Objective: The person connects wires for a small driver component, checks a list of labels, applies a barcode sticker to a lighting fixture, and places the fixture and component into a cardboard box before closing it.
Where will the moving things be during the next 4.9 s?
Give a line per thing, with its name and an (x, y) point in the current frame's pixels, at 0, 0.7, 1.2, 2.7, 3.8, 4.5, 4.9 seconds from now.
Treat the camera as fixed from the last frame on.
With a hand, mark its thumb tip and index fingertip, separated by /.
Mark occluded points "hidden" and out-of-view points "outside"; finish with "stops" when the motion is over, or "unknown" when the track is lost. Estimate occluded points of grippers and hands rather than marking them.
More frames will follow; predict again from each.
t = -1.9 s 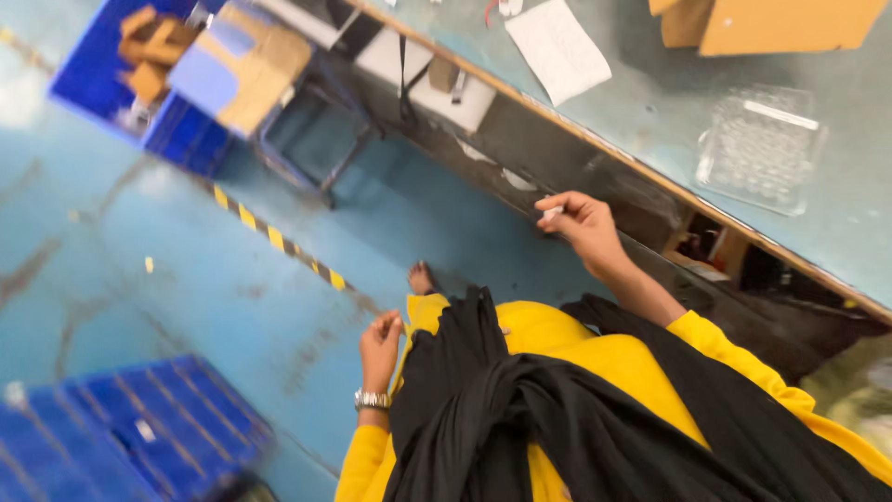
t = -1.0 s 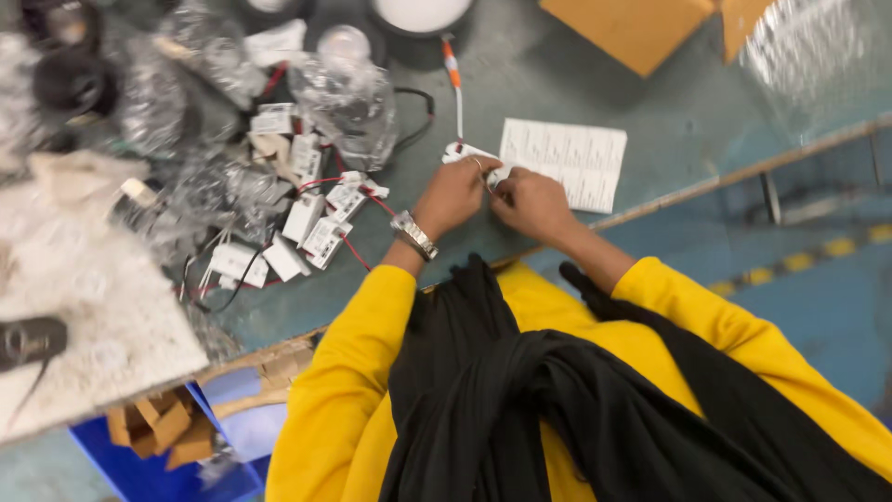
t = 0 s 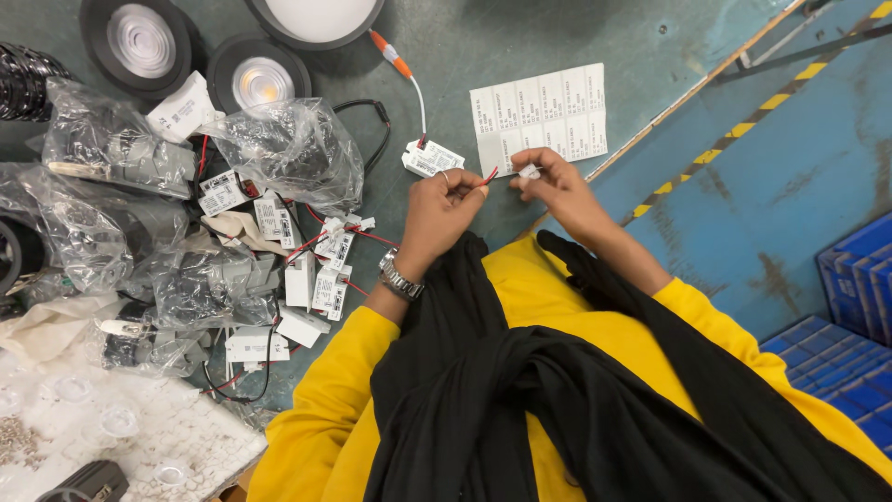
white printed label sheet: (539, 119) (539, 119) (539, 119) (539, 119) (555, 115) (365, 174) (237, 257)
white LED driver with orange-plug cable: (433, 160) (433, 160) (432, 162) (435, 157) (414, 129) stops
small white wire connector: (528, 172) (505, 180) (503, 174) (505, 179) (353, 245) stops
left hand: (483, 190)/(481, 186) (479, 185)/(479, 190) (483, 185)/(482, 190) (493, 191)/(487, 192) (445, 239)/(430, 190) (369, 222)/(372, 203) (195, 295)/(211, 274)
right hand: (521, 182)/(513, 164) (510, 190)/(500, 171) (502, 188)/(508, 162) (503, 192)/(509, 177) (561, 100)/(574, 84) (374, 159)/(368, 149) (291, 263)/(278, 245)

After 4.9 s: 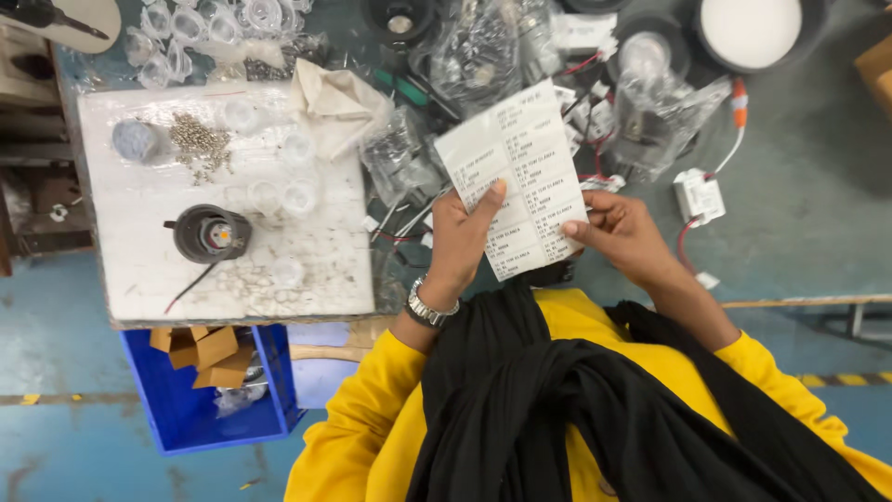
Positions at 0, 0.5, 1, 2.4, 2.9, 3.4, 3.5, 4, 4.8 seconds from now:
white printed label sheet: (514, 179) (462, 145) (468, 148) (491, 193) (487, 195) (485, 193) (486, 193) (492, 196) (480, 188)
left hand: (499, 186)/(509, 179) (439, 144)/(405, 89) (444, 147)/(456, 134) (466, 206)/(412, 136) (466, 207)/(463, 162) (463, 204)/(460, 159) (465, 205)/(459, 159) (469, 208)/(455, 152) (460, 198)/(444, 147)
right hand: (568, 223)/(557, 198) (521, 212)/(515, 178) (530, 205)/(537, 142) (528, 195)/(519, 192) (526, 195)/(514, 190) (531, 188)/(516, 186) (540, 180)/(521, 182) (546, 175)/(536, 181) (538, 198)/(523, 177)

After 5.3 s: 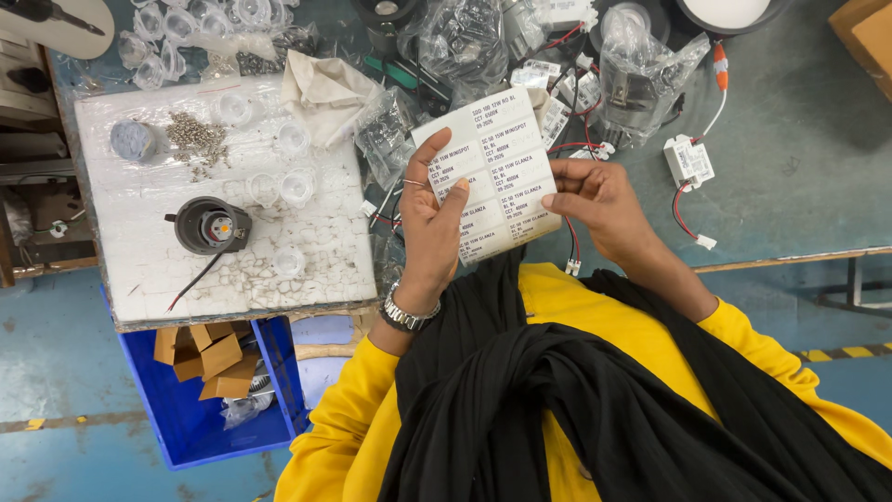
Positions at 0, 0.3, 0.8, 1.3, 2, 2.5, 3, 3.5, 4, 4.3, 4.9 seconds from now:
white printed label sheet: (489, 176) (488, 174) (489, 170) (490, 169) (482, 151) (485, 147) (495, 141) (497, 143) (497, 149) (494, 151) (484, 156)
left hand: (467, 183)/(449, 134) (465, 182)/(446, 130) (465, 182)/(452, 131) (379, 180)/(440, 126) (357, 150)/(421, 100) (359, 140)/(424, 94) (372, 136)/(436, 90) (376, 136)/(441, 92) (382, 136)/(442, 95) (385, 138)/(442, 97) (381, 141)/(419, 109)
right hand: (546, 202)/(533, 171) (545, 202)/(531, 172) (546, 202)/(531, 172) (548, 200)/(532, 172) (550, 199)/(534, 172) (552, 204)/(534, 178) (551, 209)/(535, 192) (550, 208)/(531, 191) (548, 211)/(527, 193) (547, 212)/(526, 194) (544, 212)/(545, 142)

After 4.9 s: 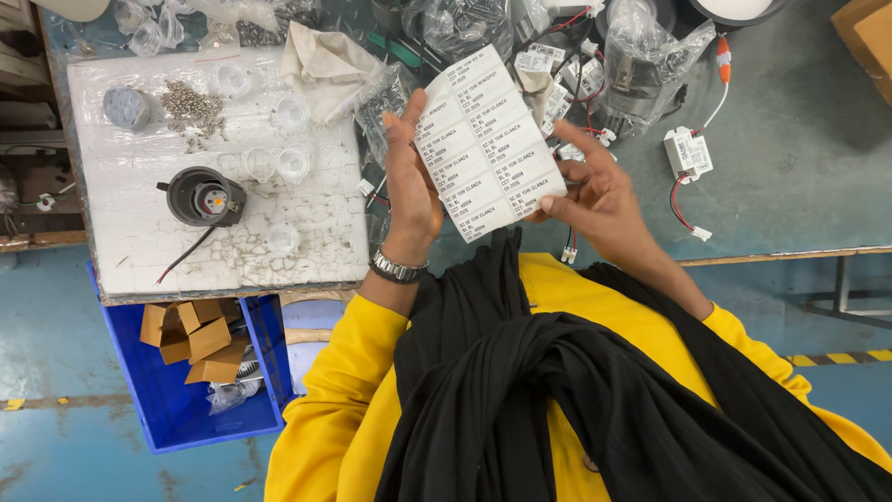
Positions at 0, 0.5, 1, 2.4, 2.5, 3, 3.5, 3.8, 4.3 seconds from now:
white printed label sheet: (488, 144) (495, 173) (499, 188) (507, 201) (507, 202) (506, 201) (506, 195) (496, 178) (493, 167)
left hand: (385, 124)/(425, 95) (421, 145)/(450, 127) (486, 221)/(475, 168) (493, 218)/(484, 185) (493, 219)/(484, 186) (493, 219)/(484, 185) (489, 220)/(480, 180) (448, 182)/(451, 147) (448, 171)/(451, 132)
right hand: (546, 202)/(550, 132) (539, 200)/(530, 161) (536, 205)/(529, 163) (541, 205)/(539, 158) (540, 204)/(539, 158) (543, 202)/(540, 157) (544, 202)/(539, 159) (542, 211)/(536, 162) (542, 211)/(533, 166)

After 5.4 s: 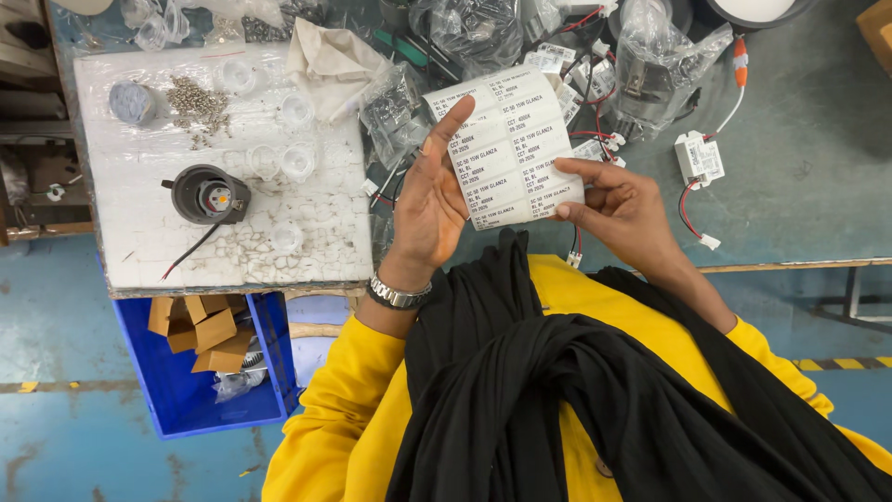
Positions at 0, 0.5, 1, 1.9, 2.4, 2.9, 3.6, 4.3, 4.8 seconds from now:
white printed label sheet: (507, 148) (512, 150) (515, 145) (521, 143) (531, 147) (530, 167) (520, 164) (518, 167) (549, 159)
left hand: (424, 147)/(469, 105) (412, 143)/(478, 107) (406, 145)/(481, 105) (408, 147)/(488, 109) (414, 154)/(496, 126) (437, 172)/(486, 120) (427, 157)/(487, 123) (425, 156)/(488, 122) (506, 198)/(481, 123)
right hand: (563, 209)/(558, 164) (569, 211)/(563, 166) (572, 212)/(567, 165) (566, 214)/(576, 146) (559, 206)/(601, 113) (555, 207)/(578, 139) (547, 211)/(569, 142) (546, 214)/(565, 143) (563, 189)/(589, 130)

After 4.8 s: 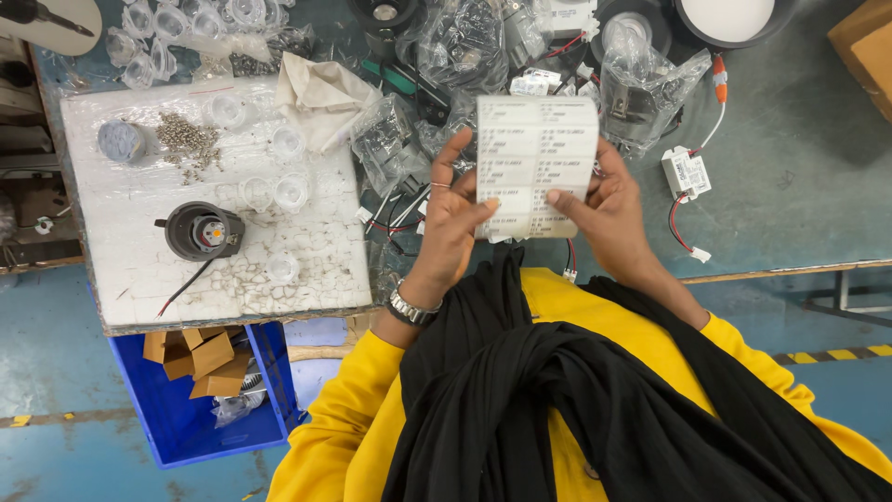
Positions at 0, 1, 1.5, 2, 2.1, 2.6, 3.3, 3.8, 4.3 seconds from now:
white printed label sheet: (535, 166) (554, 174) (529, 190) (396, 218) (417, 220) (472, 197) (465, 189) (461, 183) (475, 183)
left hand: (495, 206)/(467, 134) (486, 214)/(487, 191) (496, 185)/(506, 185) (360, 235)/(366, 221) (387, 234)/(392, 220) (435, 202)/(450, 190) (425, 182)/(437, 172) (418, 163)/(427, 150) (448, 208)/(453, 174)
right hand: (550, 195)/(573, 136) (600, 171)/(584, 155) (548, 188)/(533, 177) (548, 108)/(533, 94) (526, 129)/(513, 103) (516, 173)/(515, 114) (509, 196)/(513, 126) (513, 204)/(513, 135) (518, 185)/(524, 120)

